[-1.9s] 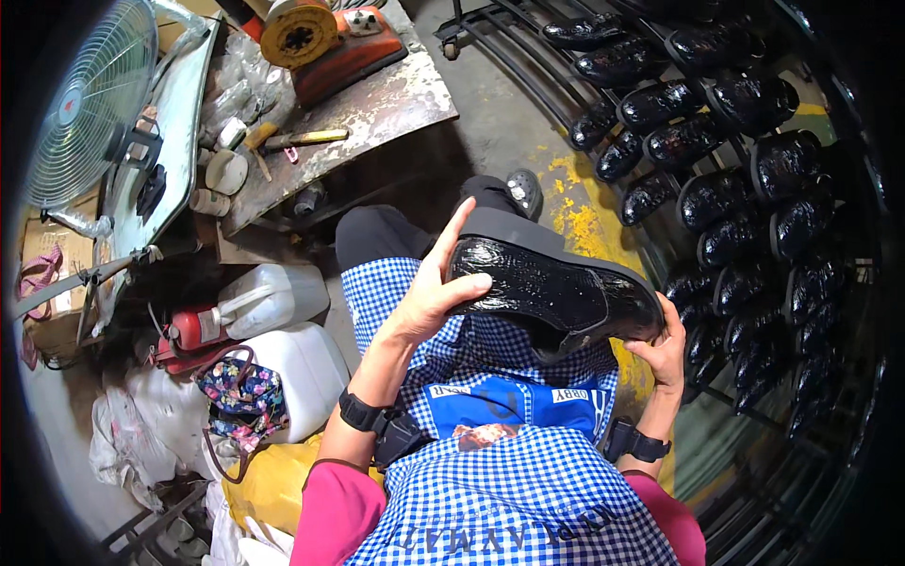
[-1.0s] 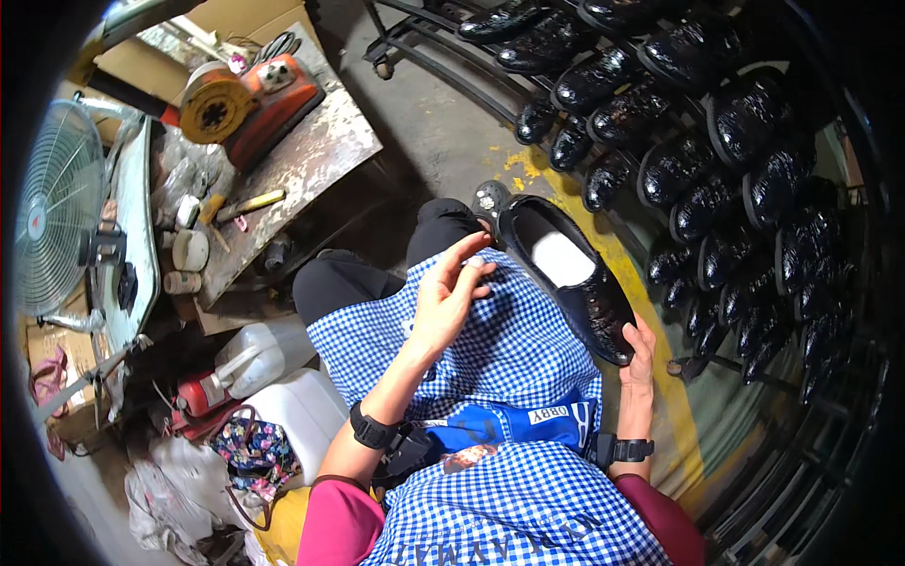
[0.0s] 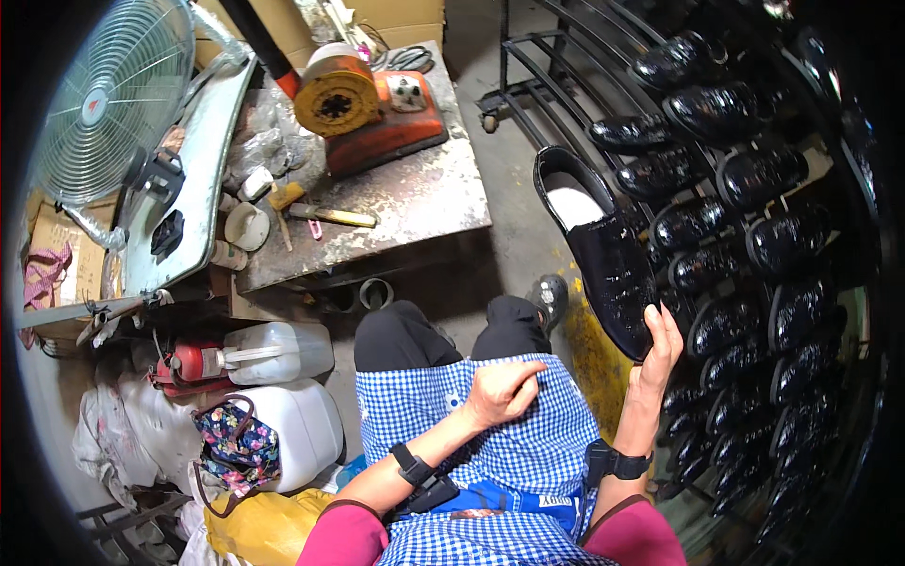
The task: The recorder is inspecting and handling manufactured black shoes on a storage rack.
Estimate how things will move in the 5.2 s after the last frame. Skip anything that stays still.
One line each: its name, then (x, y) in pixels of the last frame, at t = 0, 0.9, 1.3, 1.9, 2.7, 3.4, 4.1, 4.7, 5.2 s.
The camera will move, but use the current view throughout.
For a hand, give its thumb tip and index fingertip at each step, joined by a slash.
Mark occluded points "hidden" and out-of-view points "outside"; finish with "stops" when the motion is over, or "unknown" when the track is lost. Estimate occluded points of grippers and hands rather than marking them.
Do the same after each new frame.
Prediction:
glossy black shoe: (601, 255) (488, 42) (514, 125) (647, 420) (668, 348) stops
glossy black shoe: hidden hidden hidden (679, 400) (664, 392) (650, 412) (610, 418) (575, 432) (574, 435)
left hand: (531, 376)/(542, 368) (548, 379)/(555, 367) (535, 381)/(544, 372) (523, 373)/(534, 367) (542, 386)/(556, 378) (544, 381)/(558, 374) (517, 351)/(541, 321) (529, 443)/(519, 349) (522, 426)/(518, 352)
right hand: (650, 311)/(649, 294) (544, 56)/(544, 54) (589, 167)/(589, 157) (627, 457)/(623, 450) (667, 400)/(649, 416) (627, 449)/(616, 446) (631, 466)/(658, 417) (618, 462)/(650, 416) (618, 469)/(643, 425)

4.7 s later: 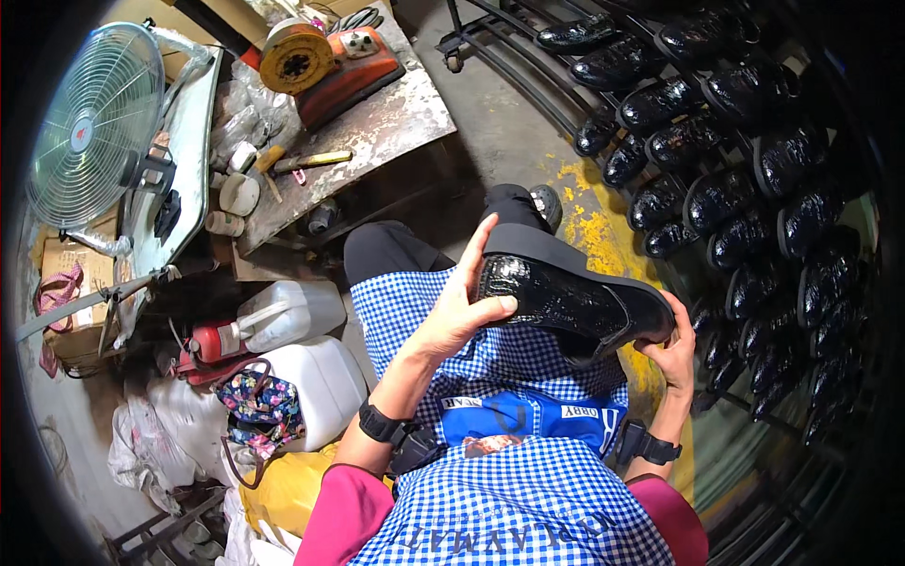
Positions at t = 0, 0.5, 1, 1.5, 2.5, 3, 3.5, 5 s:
glossy black shoe: (568, 293) (568, 296) (567, 303) (615, 281) (694, 274) stops
glossy black shoe: hidden hidden hidden (702, 322) (702, 322) (690, 320) (699, 344) (567, 294)
left hand: (518, 305)/(493, 219) (508, 289)/(496, 226) (512, 298)/(492, 238) (504, 241)/(507, 214) (532, 265)/(542, 257) (547, 274)/(560, 270) (549, 269)/(563, 264) (468, 255)/(478, 224)
right hand: (635, 348)/(659, 291) (636, 354)/(653, 301) (644, 348)/(662, 300) (647, 343)/(650, 318) (682, 327)/(673, 342) (692, 330)/(683, 344) (681, 386)/(676, 381) (643, 338)/(662, 278)

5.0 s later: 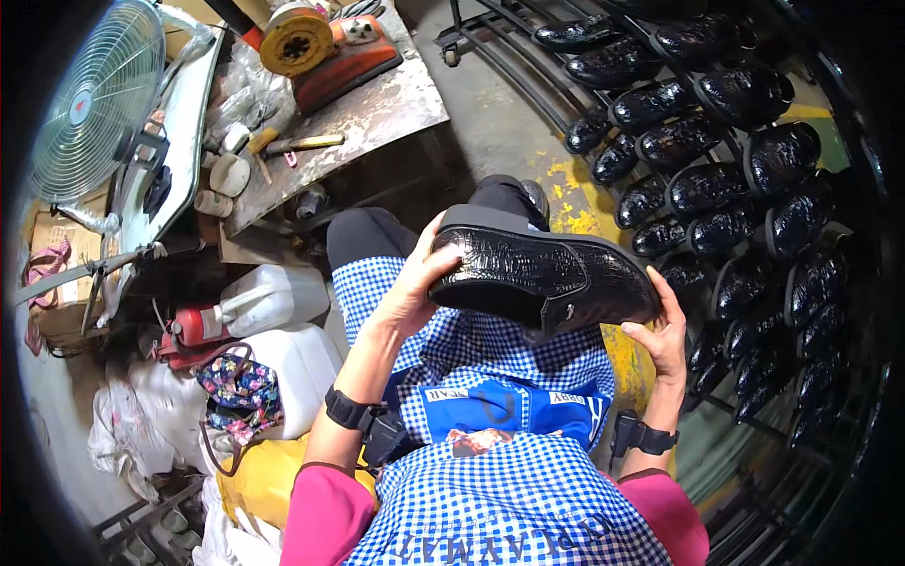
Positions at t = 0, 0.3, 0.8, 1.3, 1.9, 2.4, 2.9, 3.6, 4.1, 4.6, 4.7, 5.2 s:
glossy black shoe: (544, 279) (523, 281) (527, 265) (545, 254) (657, 283) (689, 343) (692, 313) (689, 304) (689, 304) (689, 304) hidden hidden
glossy black shoe: hidden hidden hidden hidden hidden hidden hidden (688, 371) (702, 366) (669, 376) (657, 364) (586, 303)
left hand: (446, 236)/(458, 209) (475, 288)/(455, 209) (414, 234)/(443, 221) (432, 236)/(459, 229) (513, 251)/(522, 247) (512, 268)/(525, 264) (519, 274)/(536, 277) (533, 286)/(552, 291) (533, 282)/(551, 284) (537, 268)/(556, 269) (539, 268)/(557, 267) (489, 253)/(510, 229)
right hand: (623, 329)/(643, 271) (619, 330)/(638, 270) (623, 318)/(611, 287) (629, 307)/(604, 292) (657, 342)/(647, 334) (651, 382)/(643, 379) (678, 344)/(667, 350) (696, 370)/(680, 376) (705, 377)/(700, 371) (657, 436)/(651, 426) (656, 429)/(652, 419) (679, 369)/(696, 326)

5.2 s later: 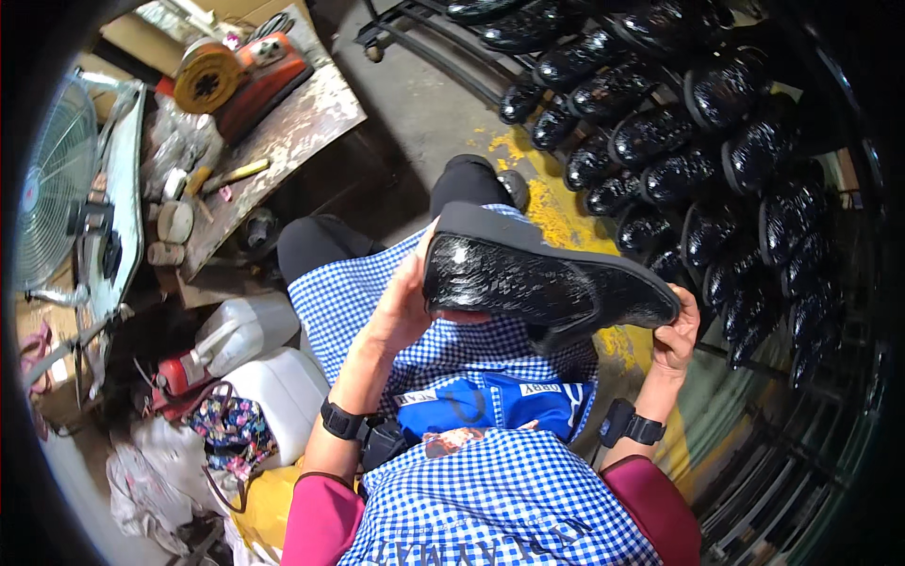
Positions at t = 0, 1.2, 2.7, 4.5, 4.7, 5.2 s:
glossy black shoe: (544, 283) (504, 285) (339, 191) outside outside (307, 113)
left hand: (423, 255)/(448, 221) (413, 290)/(419, 246) (283, 265)/(308, 218) (323, 258)/(331, 246) (325, 261)/(332, 249) (283, 223)/(320, 201)
right hand: (661, 333)/(671, 284) (622, 305)/(628, 255) (392, 282)/(386, 249) outside outside (343, 157)/(344, 153)

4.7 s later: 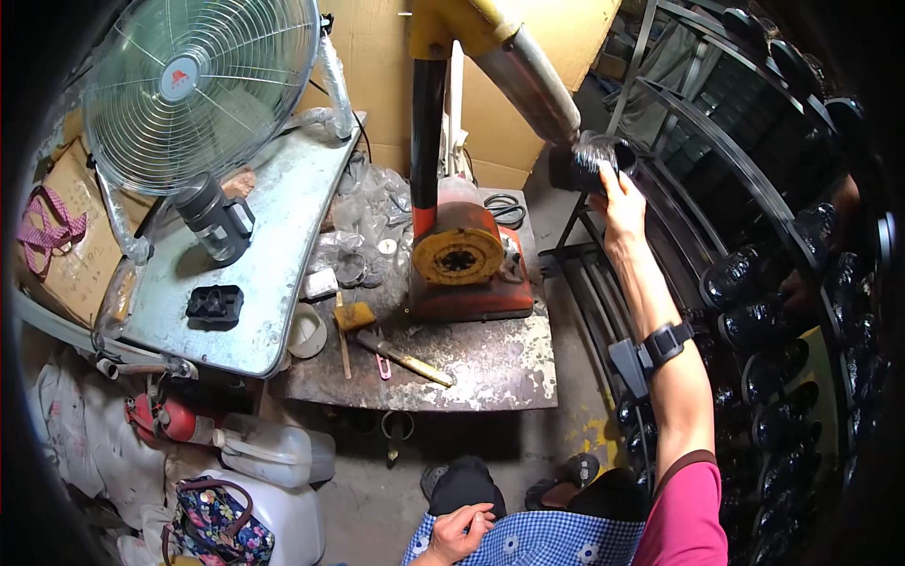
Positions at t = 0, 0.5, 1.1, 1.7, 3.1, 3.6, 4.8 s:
glossy black shoe: (588, 163) (573, 434) (546, 534) (538, 521) outside outside outside
left hand: (478, 515)/(489, 508) (475, 480)/(498, 463) (522, 527)/(534, 513) (510, 522)/(521, 511) outside (627, 545)/(621, 539) (604, 537)/(600, 536)
right hand: (602, 167)/(595, 172) (593, 493)/(583, 479) outside/(527, 562) (508, 565)/(511, 551) outside/(669, 554) outside outside

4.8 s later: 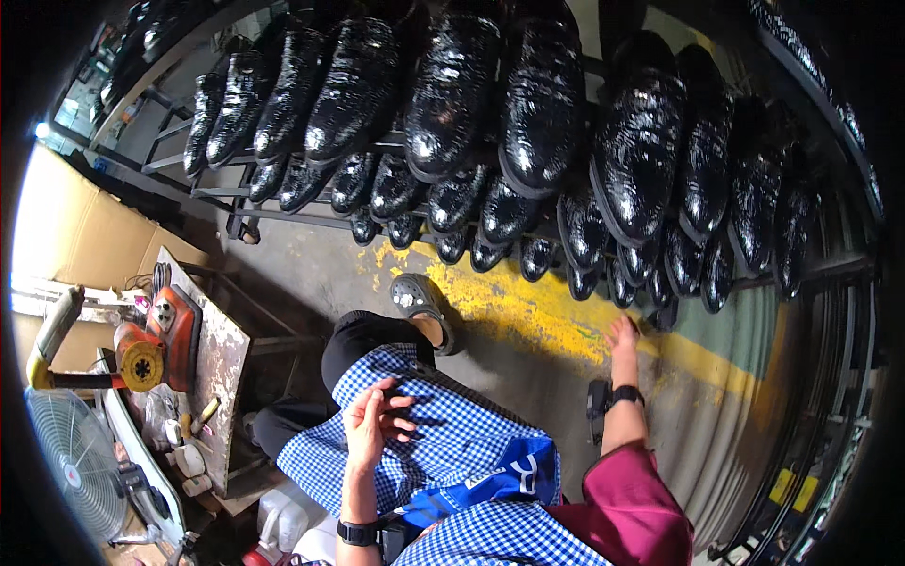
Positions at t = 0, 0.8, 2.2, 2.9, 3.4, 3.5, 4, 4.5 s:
wheeled metal shoe rack: (488, 149) (488, 149) (452, 66) (435, 118) (566, 258) (518, 337) (507, 448) (369, 360)
left hand: (371, 392)/(389, 382) (384, 380)/(402, 370) (416, 128)/(432, 145) (388, 143)/(407, 155) (324, 430)/(328, 414) (321, 455)/(323, 443) (388, 480)/(387, 473) (415, 494)/(414, 488)
right hand: (621, 314)/(622, 315) (733, 342)/(729, 333) (844, 277)/(858, 257) (833, 351)/(836, 328) (771, 442)/(768, 425) (751, 443)/(741, 434) (663, 421)/(678, 359) (488, 476)/(492, 440)

